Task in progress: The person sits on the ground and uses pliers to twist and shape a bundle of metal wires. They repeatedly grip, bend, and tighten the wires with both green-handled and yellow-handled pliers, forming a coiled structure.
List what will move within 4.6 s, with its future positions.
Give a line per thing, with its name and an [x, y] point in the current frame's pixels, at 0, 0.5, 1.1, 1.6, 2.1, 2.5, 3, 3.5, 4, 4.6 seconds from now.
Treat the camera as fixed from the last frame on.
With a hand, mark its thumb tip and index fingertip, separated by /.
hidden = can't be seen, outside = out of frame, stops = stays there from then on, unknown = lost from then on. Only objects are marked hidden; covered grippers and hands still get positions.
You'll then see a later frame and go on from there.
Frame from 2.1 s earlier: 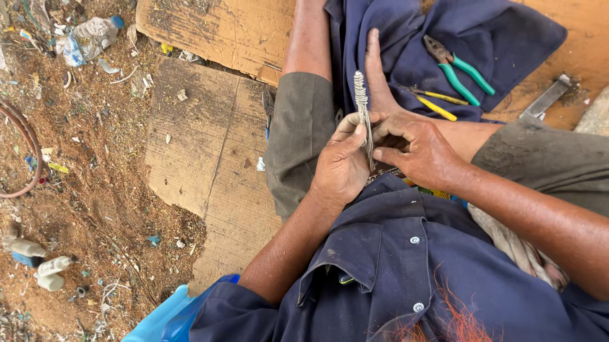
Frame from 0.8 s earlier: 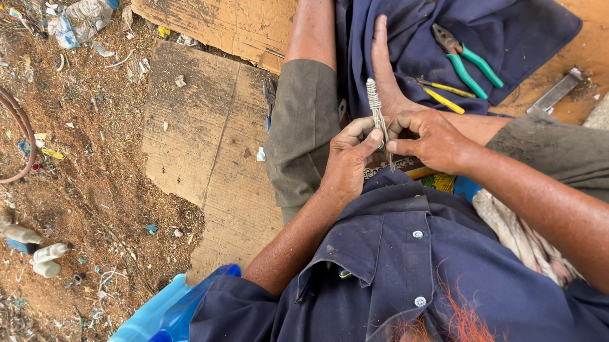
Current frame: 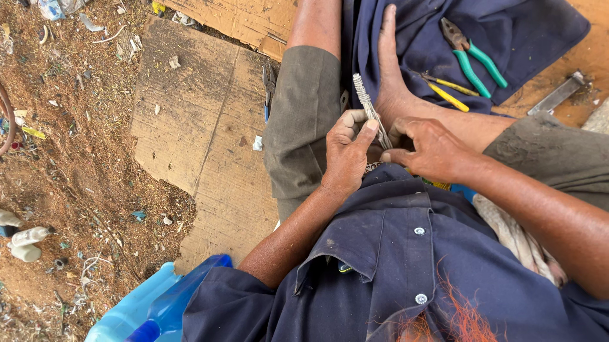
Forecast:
coil-wrapped wire bundle: [374, 117] [369, 125] [365, 127] [364, 127] [373, 134] [360, 126] [373, 123] [365, 120] [368, 113] [372, 115]
thin wire strand: hidden hidden hidden [387, 128] [396, 126] [432, 85] hidden hidden hidden hidden
left hand: [375, 121]/[379, 118] [384, 132]/[386, 140] [376, 132]/[382, 137] [375, 137]/[383, 141] [381, 144]/[385, 150] [365, 137]/[376, 141] [378, 130]/[388, 136] [367, 124]/[380, 115] [365, 118]/[386, 117] [371, 119]/[390, 116]
right hand: [387, 157]/[398, 149] [401, 148]/[402, 141] [391, 145]/[391, 134] [397, 144]/[397, 136] [406, 132]/[411, 127] [450, 94]/[454, 91] [456, 55]/[458, 50] [442, 94]/[457, 84] [457, 71]/[474, 53] [430, 93]/[446, 85]

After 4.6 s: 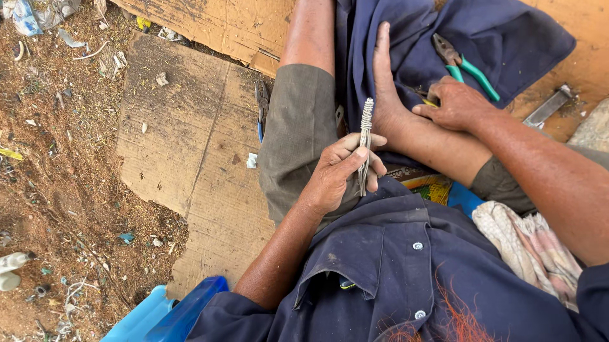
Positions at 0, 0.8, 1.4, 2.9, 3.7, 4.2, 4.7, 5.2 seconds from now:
coil-wrapped wire bundle: [364, 143] [355, 146] [344, 142] [357, 147] [358, 152] [357, 155] [356, 147] [361, 146]
yellow-handled cutting pliers: [429, 101] [436, 102] [403, 156] [395, 147] [397, 150] [396, 153] [400, 152] [409, 150]
left hand: [364, 147]/[382, 143] [364, 154]/[358, 150] [356, 147]/[349, 149] [364, 151]/[374, 145] [363, 156]/[370, 159] [362, 158]/[366, 163] [357, 149]/[369, 153] [364, 149]/[375, 150]
right hand: [420, 111]/[435, 103] [443, 99]/[427, 110] [409, 173]/[388, 160] [405, 167]/[413, 142] [412, 166]/[419, 150] [423, 167]/[420, 151] [400, 169]/[409, 154] [406, 167]/[416, 150]

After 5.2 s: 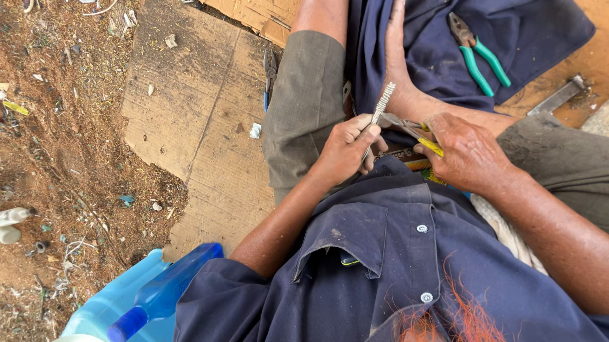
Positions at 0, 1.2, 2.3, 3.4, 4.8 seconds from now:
coil-wrapped wire bundle: [373, 123] [377, 127] [395, 106] [429, 133] [414, 136]
yellow-handled cutting pliers: [419, 134] [487, 43] [478, 22] stops
green-handled screwdriver: hidden hidden hidden [551, 182] [462, 160]
left hand: [376, 126]/[387, 128] [372, 118]/[392, 129] [393, 106]/[403, 111] [427, 142]/[435, 145] [412, 139]/[420, 155]
right hand: [418, 148]/[429, 130] [472, 64]/[508, 42] outside [553, 198]/[548, 187] [461, 163]/[459, 149]

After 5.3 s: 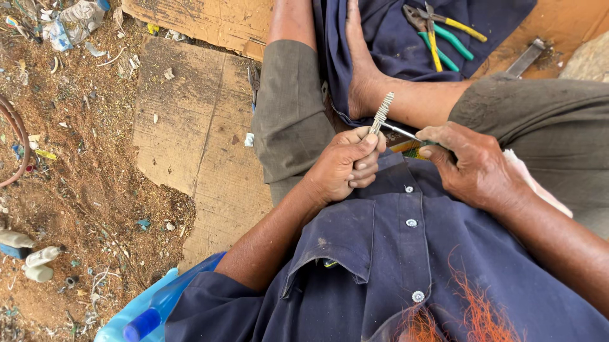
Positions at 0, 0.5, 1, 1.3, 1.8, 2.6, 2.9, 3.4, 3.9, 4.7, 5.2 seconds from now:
coil-wrapped wire bundle: [373, 130] [381, 132] [382, 134] [381, 133] [377, 131] [382, 136] [380, 136] [373, 135] [385, 139] [405, 151] [389, 134]
green-handled screwdriver: [425, 143] [442, 146] [431, 147] [430, 146] [425, 142] [401, 124] [402, 120] [420, 128] [429, 129] [444, 131] [417, 127]
left hand: [372, 134]/[377, 150] [378, 137]/[389, 150] [381, 141]/[392, 153] [381, 140]/[392, 152] [381, 135]/[387, 151] [384, 144]/[383, 153] [383, 146]/[378, 152] [378, 143]/[377, 149] [381, 151]/[376, 151] [394, 162]/[388, 156] [378, 148]/[372, 144]
right hand: [426, 154]/[425, 138] [437, 150]/[437, 136] [429, 158]/[432, 142] [427, 158]/[430, 143] [422, 148]/[421, 135] [414, 126]/[418, 110] [408, 122]/[420, 102] [418, 125]/[425, 124] [404, 127]/[409, 117] [433, 130]/[450, 124] [414, 131]/[428, 121]

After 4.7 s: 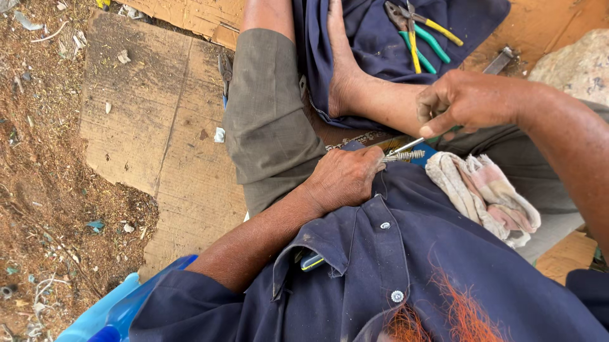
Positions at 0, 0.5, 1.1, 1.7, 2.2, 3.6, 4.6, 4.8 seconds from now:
coil-wrapped wire bundle: [390, 158] [374, 139] [361, 130] [381, 125] [370, 121] [330, 111] [323, 91] [324, 94]
green-handled pliers: [414, 34] [414, 34] [414, 34] [414, 34] [414, 34] [438, 61] [379, 132] [380, 136]
green-handled screwdriver: [428, 139] [403, 134] [390, 135] outside hidden hidden hidden hidden
left hand: [380, 168]/[373, 162] [363, 153]/[357, 149] [362, 140]/[351, 140] [377, 130]/[383, 133] [373, 122]/[376, 122] [325, 109]/[337, 116] [327, 100]/[334, 98] [328, 100]/[335, 107]
right hand: [419, 137]/[433, 132] [401, 139]/[413, 129] [389, 139]/[394, 134] outside outside [427, 62]/[440, 77] [417, 147]/[402, 170] [421, 145]/[413, 173]

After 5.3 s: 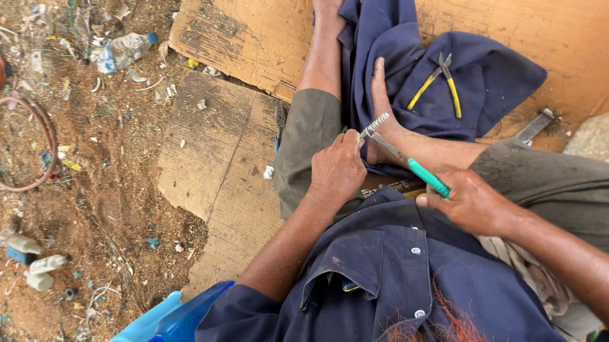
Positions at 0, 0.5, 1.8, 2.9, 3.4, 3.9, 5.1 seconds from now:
coil-wrapped wire bundle: [364, 135] [374, 169] [348, 158] [353, 156] [315, 131] [372, 152] [400, 142]
green-handled pliers: [411, 163] [426, 162] [423, 182] [445, 154] [447, 185] outside [418, 123]
short curly wire piece: hidden hidden [365, 158] [374, 148] [395, 183] outside hidden
left hand: [360, 143]/[353, 147] [360, 183]/[358, 174] [351, 161]/[343, 167] [350, 163]/[343, 165] [312, 138]/[306, 141] [374, 155]/[380, 159] [407, 148]/[406, 139]
right hand: [418, 200]/[433, 198] [467, 155]/[451, 134] [451, 201]/[449, 189] [479, 176]/[482, 154] [483, 202]/[478, 180] [583, 133]/outside [426, 147]/[440, 139]

